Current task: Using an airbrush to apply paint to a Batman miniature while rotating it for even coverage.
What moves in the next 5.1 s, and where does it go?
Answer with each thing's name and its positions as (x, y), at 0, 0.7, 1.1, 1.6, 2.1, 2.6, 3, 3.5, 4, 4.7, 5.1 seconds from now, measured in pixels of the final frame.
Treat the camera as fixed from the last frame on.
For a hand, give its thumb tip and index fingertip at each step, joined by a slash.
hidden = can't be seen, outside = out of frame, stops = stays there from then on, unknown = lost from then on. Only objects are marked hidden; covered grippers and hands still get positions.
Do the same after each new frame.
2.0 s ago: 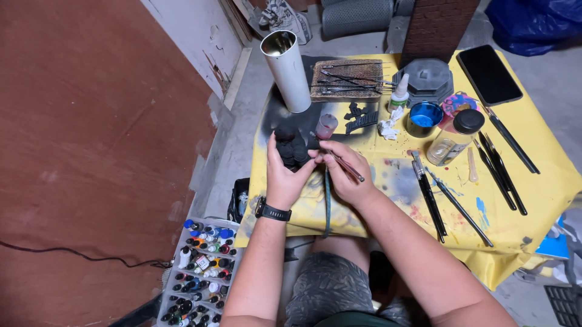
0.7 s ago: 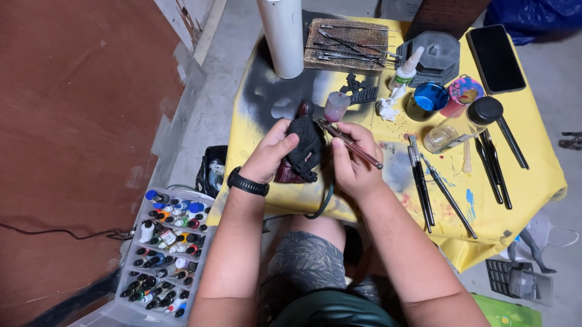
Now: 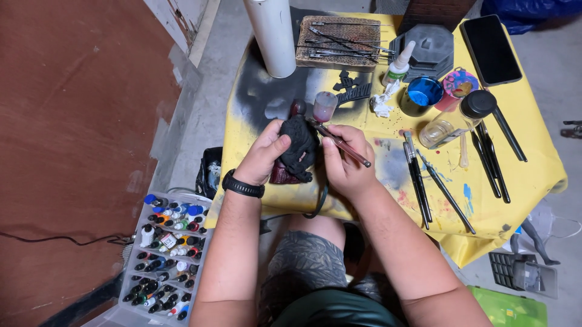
black and dark red Batman miniature: (296, 145) (296, 146) (296, 146) (295, 145) (294, 145) (294, 143) (289, 142) stops
red airbrush with paint cup and hose: (336, 138) (339, 140) (339, 140) (340, 140) (343, 139) (344, 137) (349, 135) (344, 139) (344, 139) (347, 138) (352, 136)
left hand: (287, 134)/(294, 129) (287, 134)/(294, 130) (287, 135)/(294, 130) (286, 135)/(293, 129) (287, 135)/(294, 130) (284, 133)/(293, 129) (271, 125)/(291, 121) (266, 124)/(291, 122) stops
right hand: (330, 138)/(334, 128) (332, 136)/(338, 126) (330, 137)/(337, 128) (334, 136)/(339, 126) (335, 134)/(340, 125) (336, 132)/(342, 124) (342, 131)/(346, 116) (337, 135)/(341, 125) (336, 134)/(342, 126) (337, 133)/(342, 123) (344, 131)/(348, 116)

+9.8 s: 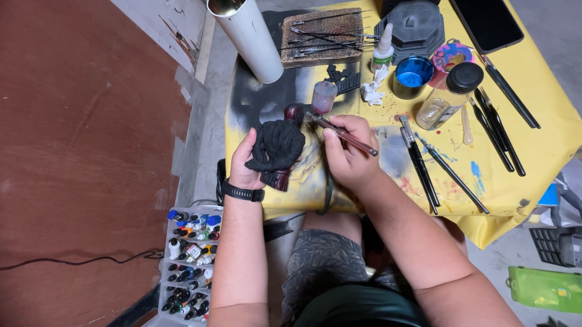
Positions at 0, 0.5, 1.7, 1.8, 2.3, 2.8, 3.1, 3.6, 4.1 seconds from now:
black and dark red Batman miniature: (278, 146) (278, 145) (271, 129) (272, 128) (273, 129) (274, 143) (275, 133) (274, 126) (275, 120)
red airbrush with paint cup and hose: (339, 132) (341, 130) (346, 122) (345, 122) (347, 120) (347, 121) (345, 119) (320, 134) (346, 120)
left hand: (251, 128)/(278, 125) (251, 129)/(275, 124) (259, 131)/(249, 112) (261, 133)/(248, 113) (268, 137)/(250, 114) (298, 150)/(247, 134) (282, 143)/(255, 124) (299, 144)/(241, 109) (291, 129)/(254, 92)
right hand: (331, 127)/(334, 118) (335, 125)/(337, 113) (339, 118)/(343, 103) (339, 119)/(342, 103) (339, 118)/(341, 102) (339, 119)/(341, 104) (338, 117)/(340, 102) (311, 132)/(307, 119) (340, 119)/(342, 101)

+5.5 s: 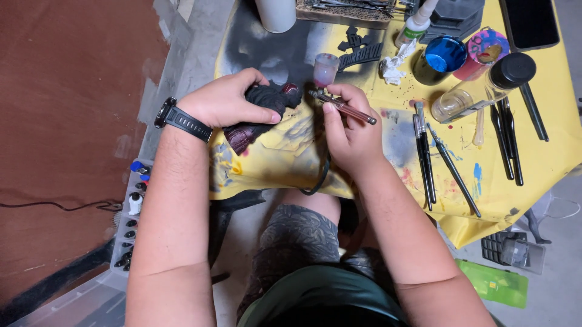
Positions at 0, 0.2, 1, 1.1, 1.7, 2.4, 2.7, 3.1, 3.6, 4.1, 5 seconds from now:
black and dark red Batman miniature: (265, 111) (264, 111) (264, 109) (264, 109) (263, 109) (262, 109) (263, 109) (264, 108) (251, 92) (255, 93) (258, 94)
left hand: (280, 132)/(268, 96) (279, 132)/(268, 96) (277, 130)/(268, 92) (278, 129)/(269, 91) (279, 128)/(270, 90) (278, 126)/(270, 87) (279, 126)/(272, 86) (279, 126)/(272, 85) (258, 122)/(255, 62) (259, 122)/(259, 62) (261, 123)/(262, 65)
right hand: (333, 102)/(331, 86) (332, 104)/(332, 91) (335, 103)/(336, 94) (335, 104)/(337, 93) (333, 107)/(335, 97) (332, 108)/(334, 98) (333, 106)/(335, 96) (330, 107)/(333, 93) (339, 105)/(340, 90) (332, 108)/(336, 97) (330, 109)/(335, 100)

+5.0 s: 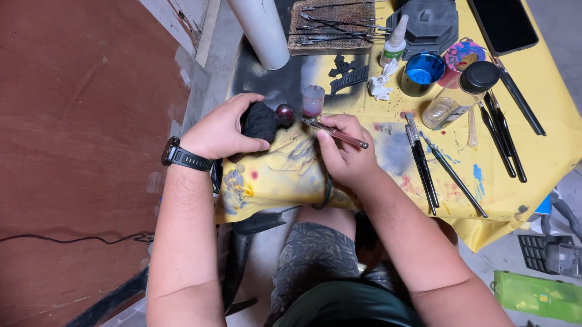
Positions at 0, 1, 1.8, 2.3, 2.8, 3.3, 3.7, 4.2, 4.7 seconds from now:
black and dark red Batman miniature: (261, 124) (258, 137) (259, 137) (259, 138) (258, 137) (257, 135) (239, 116) (253, 115) (257, 114)
red airbrush with paint cup and hose: (331, 131) (331, 126) (328, 131) (325, 133) (326, 132) (336, 128) (352, 120) stops
left hand: (266, 148)/(263, 98) (260, 137)/(267, 112) (261, 139)/(268, 113) (261, 139)/(268, 113) (260, 138)/(268, 112) (251, 131)/(263, 108) (208, 105)/(252, 90) (239, 111)/(254, 90) (235, 108)/(249, 93)
right hand: (324, 129)/(327, 120) (325, 125)/(324, 113) (322, 128)/(324, 119) (319, 131)/(321, 123) (319, 131)/(321, 123) (329, 126)/(329, 108) (345, 117)/(346, 101) stops

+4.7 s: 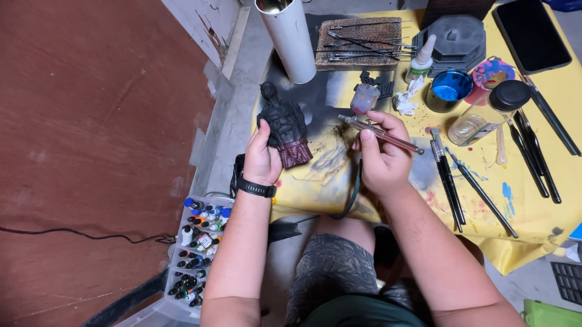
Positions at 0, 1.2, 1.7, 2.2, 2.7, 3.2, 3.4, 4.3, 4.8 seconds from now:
black and dark red Batman miniature: (283, 125) (290, 107) (280, 107) stops
red airbrush with paint cup and hose: (377, 132) (375, 118) (354, 121) (345, 126) (348, 125) (341, 132) (337, 134) (348, 129) (342, 135)
left hand: (263, 119)/(276, 106) (281, 116)/(270, 93) stops
right hand: (369, 130)/(372, 115) (365, 115)/(369, 97) (343, 115)/(346, 101) (337, 122)/(342, 110) (338, 121)/(344, 109) (332, 127)/(337, 115) (331, 128)/(335, 117) (338, 125)/(344, 113) (334, 129)/(340, 119)

